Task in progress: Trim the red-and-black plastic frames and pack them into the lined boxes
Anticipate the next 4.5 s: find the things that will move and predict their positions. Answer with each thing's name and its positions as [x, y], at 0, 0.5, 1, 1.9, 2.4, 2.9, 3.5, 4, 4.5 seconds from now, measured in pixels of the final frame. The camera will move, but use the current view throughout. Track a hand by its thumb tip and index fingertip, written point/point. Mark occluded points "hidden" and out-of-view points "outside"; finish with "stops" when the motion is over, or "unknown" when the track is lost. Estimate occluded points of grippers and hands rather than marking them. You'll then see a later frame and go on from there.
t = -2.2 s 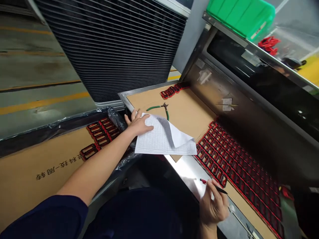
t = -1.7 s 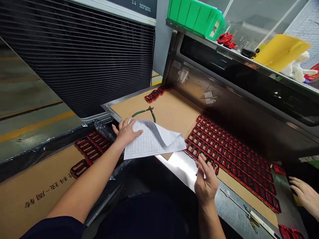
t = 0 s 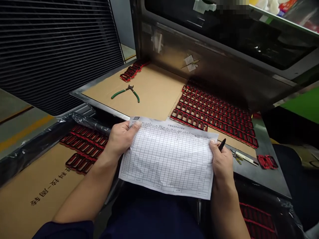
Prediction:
white printed paper form: [168, 158] [170, 159] [172, 154] [170, 152] [168, 152] [167, 154] [170, 148] [181, 119] [181, 24]
red and black pen: [221, 145] [218, 147] [215, 143] [213, 145] [211, 144] [211, 143] [215, 140] [231, 103] [258, 9]
left hand: [141, 124]/[140, 130] [146, 123]/[143, 130] [145, 124]/[144, 130] [142, 123]/[140, 128] [142, 123]/[139, 128] [146, 125]/[140, 130] [145, 121]/[141, 125] [158, 98]/[151, 99] outside
right hand: [210, 140]/[209, 145] [206, 142]/[203, 143] [204, 138]/[202, 143] [201, 140]/[197, 140] [199, 139]/[196, 141] [200, 139]/[198, 145] [205, 135]/[201, 140] [221, 96]/[215, 107] [240, 0]/[231, 32]

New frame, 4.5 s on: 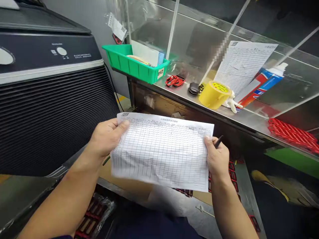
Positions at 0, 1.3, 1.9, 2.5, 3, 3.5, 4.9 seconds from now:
white printed paper form: [162, 151] [153, 144] [152, 138] [149, 131] [153, 134] [153, 133] [153, 32]
red and black pen: [218, 142] [212, 149] [212, 141] [210, 135] [211, 137] [211, 139] hidden
left hand: [131, 122]/[129, 124] [118, 105]/[119, 118] [119, 97]/[120, 110] [117, 92]/[115, 104] [118, 91]/[112, 106] [122, 93]/[113, 107] [115, 11]/[114, 10]
right hand: [205, 135]/[203, 142] [197, 137]/[198, 143] [196, 132]/[197, 134] [193, 126]/[194, 129] [194, 128]/[197, 130] [195, 130]/[197, 131] unknown

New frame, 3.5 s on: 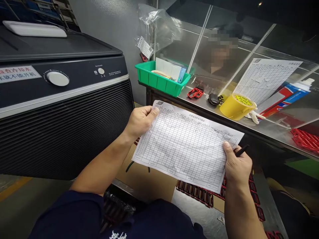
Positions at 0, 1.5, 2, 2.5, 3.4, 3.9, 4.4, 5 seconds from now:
white printed paper form: [185, 145] [179, 52] [174, 56] [174, 58] [168, 60] hidden hidden hidden
left hand: [160, 109]/[152, 121] [148, 37]/[147, 36] [162, 69]/[159, 72] [161, 71]/[161, 72] [156, 68]/[152, 46] unknown

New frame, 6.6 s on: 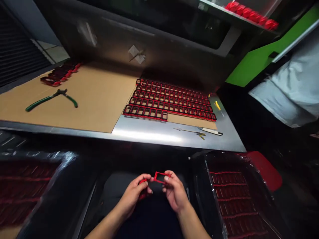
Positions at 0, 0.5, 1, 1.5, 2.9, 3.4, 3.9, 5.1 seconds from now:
red-and-black plastic frame: [160, 178] [149, 185] [153, 184] [159, 193] [153, 188] [153, 187] [149, 193] [149, 199]
red-and-black plastic frame: [143, 188] [134, 186] [139, 189] [138, 204] [135, 200] [135, 197] [136, 203] [136, 206]
left hand: [153, 182]/[152, 177] [147, 187]/[148, 171] [150, 187]/[152, 172] [151, 205]/[154, 193] [145, 196]/[148, 188] [142, 193]/[147, 184] [150, 210]/[149, 177] [148, 215]/[151, 181]
right hand: [162, 180]/[163, 176] [152, 184]/[151, 183] [157, 186]/[157, 183] [165, 186]/[161, 181] [155, 193]/[153, 191] [153, 192]/[148, 192] [153, 198]/[146, 196] [154, 202]/[150, 203]

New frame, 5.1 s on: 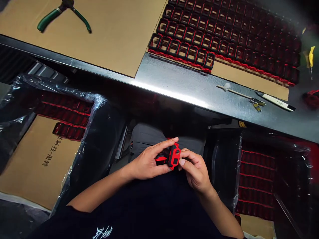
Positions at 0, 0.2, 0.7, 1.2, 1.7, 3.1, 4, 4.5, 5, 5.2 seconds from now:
red-and-black plastic frame: [174, 156] [174, 157] [174, 156] [174, 158] [177, 152] [173, 152] [175, 156] [173, 157] [171, 155] [164, 157]
red-and-black plastic frame: [161, 159] [161, 159] [161, 160] [160, 159] [159, 154] [160, 159] [158, 163] [157, 163] [161, 160] [152, 161]
left hand: [171, 167]/[177, 141] [170, 166]/[177, 141] [169, 168]/[177, 142] [166, 167]/[178, 144] [170, 159]/[172, 144] [168, 161]/[172, 139] [173, 167]/[170, 138] [169, 165]/[168, 143] [170, 164]/[173, 139] [169, 170]/[163, 140]
right hand: [179, 161]/[175, 160] [179, 160]/[175, 161] [180, 160]/[176, 157] [175, 161]/[175, 160] [172, 159]/[173, 154] [183, 151]/[178, 149] [180, 154]/[174, 154] [178, 163]/[171, 153] [164, 164]/[169, 154] [177, 158]/[176, 151]

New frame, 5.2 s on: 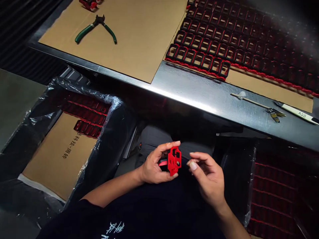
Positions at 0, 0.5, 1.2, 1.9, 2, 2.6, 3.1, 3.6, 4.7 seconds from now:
red-and-black plastic frame: [174, 161] [178, 163] [177, 165] [177, 163] [177, 163] [178, 163] [178, 161] [179, 162] [310, 215]
red-and-black plastic frame: [163, 164] [167, 166] [167, 166] [166, 166] [166, 166] [168, 164] [167, 165] [168, 164] [186, 153]
left hand: [179, 175]/[175, 144] [180, 174]/[177, 149] [181, 179]/[178, 149] [180, 177]/[179, 150] [180, 177]/[178, 150] [180, 178]/[179, 150] [178, 177]/[179, 149] [179, 177]/[181, 149] [193, 153]/[192, 145]
right hand: [187, 163]/[187, 156] [181, 163]/[178, 159] [188, 154]/[182, 160] [183, 166]/[179, 160] [183, 166]/[179, 159] [184, 162]/[178, 159] [183, 161]/[179, 160] [184, 162]/[180, 160] [306, 222]/[313, 214]

